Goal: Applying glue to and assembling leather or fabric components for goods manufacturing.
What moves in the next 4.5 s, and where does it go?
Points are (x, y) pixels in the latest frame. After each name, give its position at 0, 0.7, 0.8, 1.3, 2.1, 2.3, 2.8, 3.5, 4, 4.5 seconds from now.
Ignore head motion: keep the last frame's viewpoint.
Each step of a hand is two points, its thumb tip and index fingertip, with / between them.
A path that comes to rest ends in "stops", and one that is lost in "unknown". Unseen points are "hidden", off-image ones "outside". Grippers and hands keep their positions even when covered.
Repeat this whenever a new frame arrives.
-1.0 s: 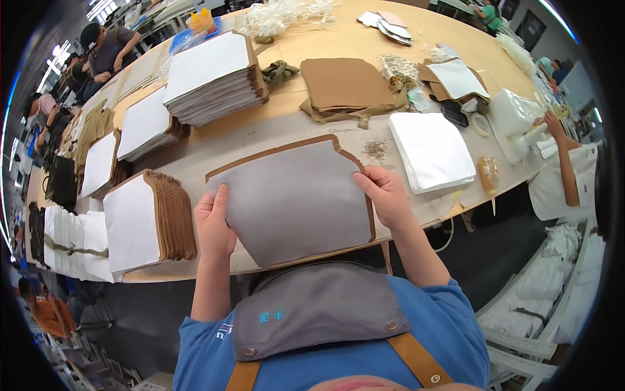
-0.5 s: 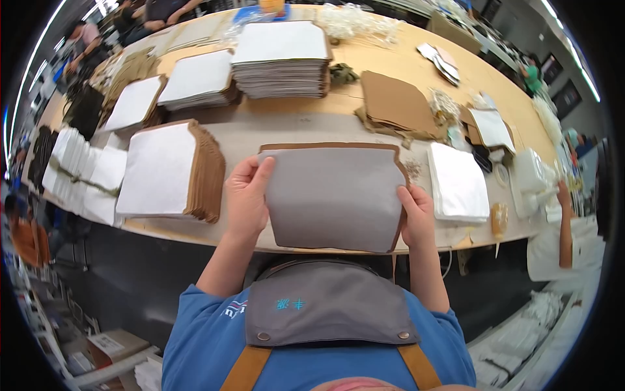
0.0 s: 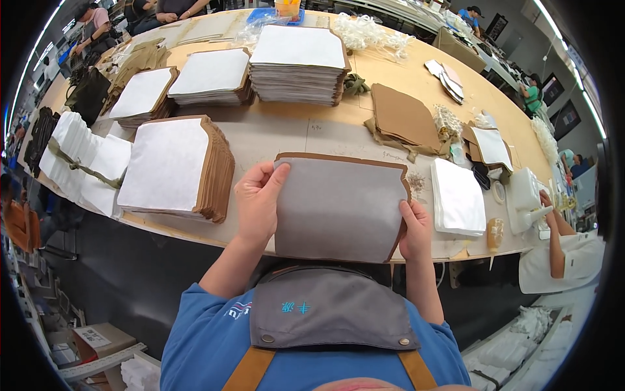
brown panel with white lining: (339, 207) (334, 214) (330, 215) (330, 215) (330, 215) (330, 215) (329, 216) (330, 212) (237, 194) (154, 160)
left hand: (283, 167)/(286, 165) (288, 172)/(285, 163) (291, 182)/(283, 162) (301, 208)/(299, 179) (308, 213)/(295, 175) (302, 197)/(283, 162) (300, 177)/(295, 164) (300, 189)/(301, 186) (183, 186)/(190, 179) (128, 147)/(128, 140)
right hand: (403, 203)/(394, 203) (386, 202)/(380, 201) (382, 198)/(382, 193) (317, 174)/(309, 168) (319, 185)/(316, 163) (329, 185)/(334, 156) (385, 215)/(395, 195) (385, 214)/(391, 197) (311, 194)/(309, 196) (193, 147)/(202, 157)

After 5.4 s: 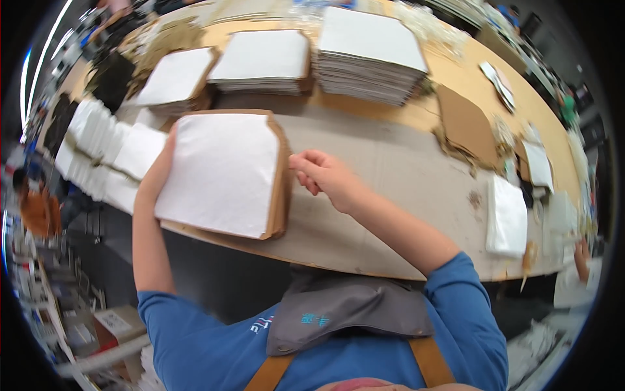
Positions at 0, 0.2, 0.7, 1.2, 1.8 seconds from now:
left hand: (167, 134)/(178, 129) (154, 135)/(171, 129) (202, 255)/(203, 229) (389, 225)/(397, 224) (391, 226)/(398, 223)
right hand: (289, 159)/(290, 170) (303, 180)/(302, 178) (428, 185)/(421, 187) (454, 144)/(457, 137) (452, 136)/(453, 133)

